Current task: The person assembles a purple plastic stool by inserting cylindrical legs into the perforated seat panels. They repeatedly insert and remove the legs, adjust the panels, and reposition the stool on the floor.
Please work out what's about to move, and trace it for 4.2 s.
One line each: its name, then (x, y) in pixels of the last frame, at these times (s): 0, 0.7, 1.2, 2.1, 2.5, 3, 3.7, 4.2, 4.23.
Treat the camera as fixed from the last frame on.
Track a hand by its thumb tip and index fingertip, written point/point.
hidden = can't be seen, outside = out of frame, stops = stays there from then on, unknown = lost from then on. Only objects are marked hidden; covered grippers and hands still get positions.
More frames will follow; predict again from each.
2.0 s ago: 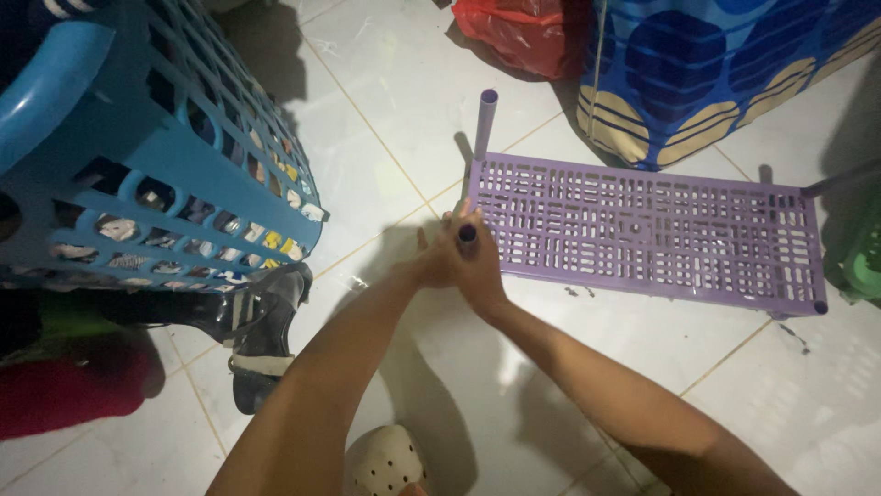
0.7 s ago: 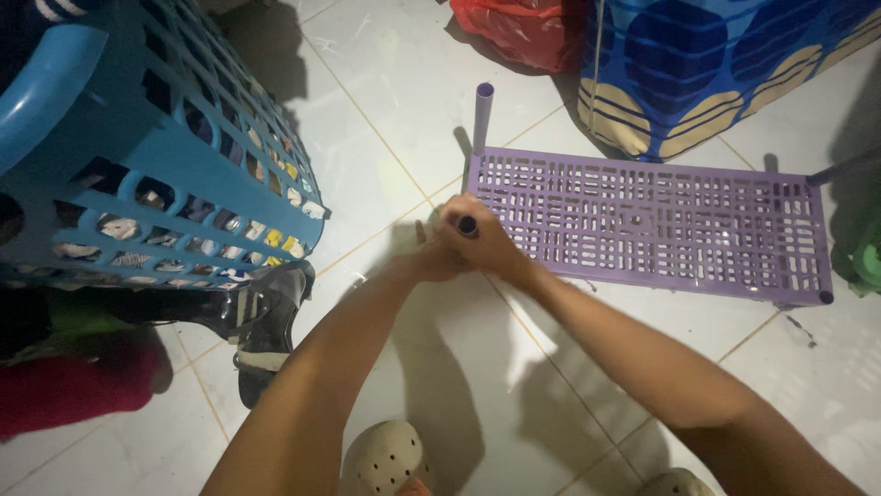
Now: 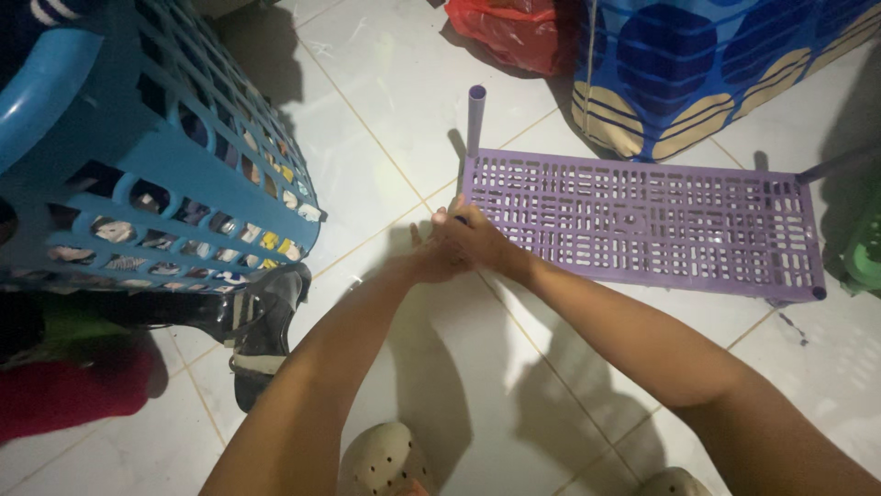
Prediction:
purple plastic tube leg: (464, 227) (461, 237) (461, 229) (461, 229) (460, 223) (460, 226) (461, 220) (468, 213) (469, 206)
left hand: (472, 266)/(470, 226) (477, 264)/(468, 215) (474, 247)/(483, 205) (479, 247)/(474, 204) (467, 254)/(469, 220) (476, 253)/(477, 214) stops
right hand: (437, 217)/(441, 235) (461, 207)/(455, 234) (458, 230)/(452, 219) (442, 233)/(448, 225) (433, 220)/(437, 237) (438, 224)/(446, 228) (429, 217)/(441, 238) (436, 213)/(452, 235) (437, 208)/(456, 230)

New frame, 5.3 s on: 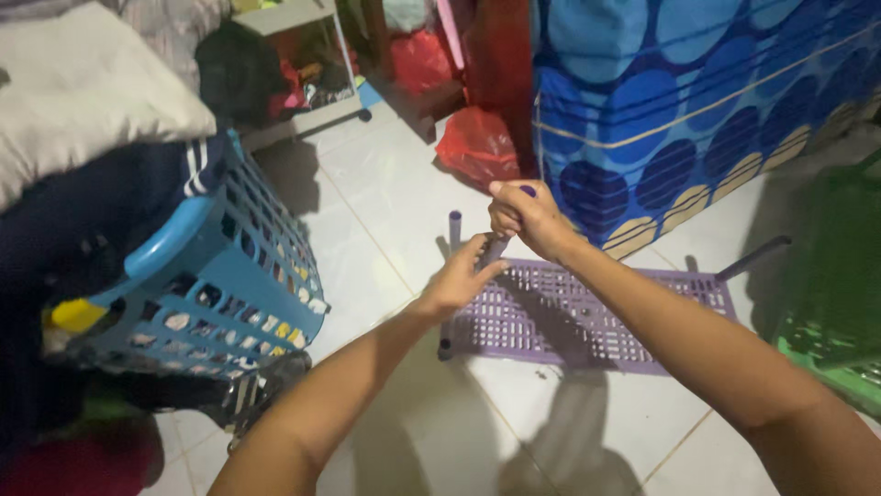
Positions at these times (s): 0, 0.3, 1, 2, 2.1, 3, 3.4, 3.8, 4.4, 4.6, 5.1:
purple plastic tube leg: (505, 231) (544, 175) outside hidden hidden hidden hidden hidden hidden hidden hidden
left hand: (506, 265)/(499, 242) (521, 215)/(520, 195) outside unknown
right hand: (495, 185)/(520, 212) (548, 103)/(571, 145) unknown

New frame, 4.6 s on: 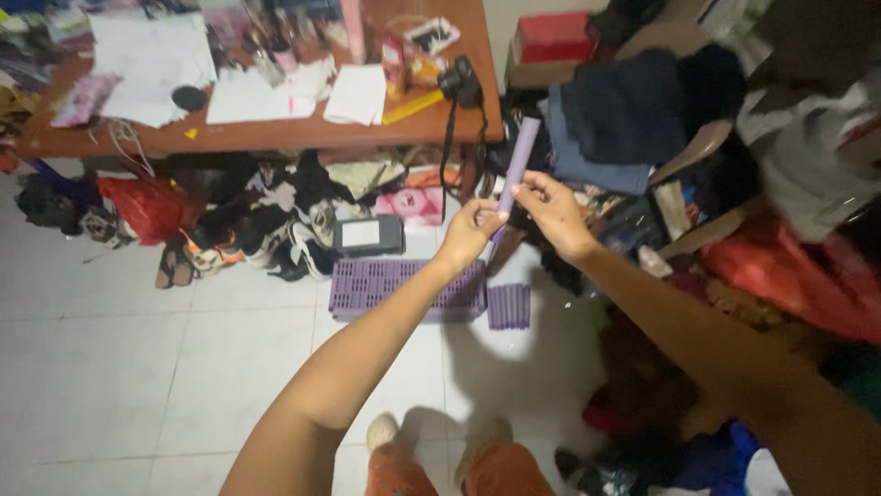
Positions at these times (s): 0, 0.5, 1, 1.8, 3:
purple plastic tube leg: (515, 176) (499, 229) (504, 257) (520, 275) (515, 277)
left hand: (505, 215)/(502, 208) (498, 260)/(497, 257) (487, 271)/(489, 266) (484, 276)/(486, 274) (486, 282)/(492, 274)
right hand: (515, 189)/(509, 180) (501, 241)/(497, 235) (504, 260)/(504, 255) (521, 280)/(526, 272) (514, 275)/(520, 266)

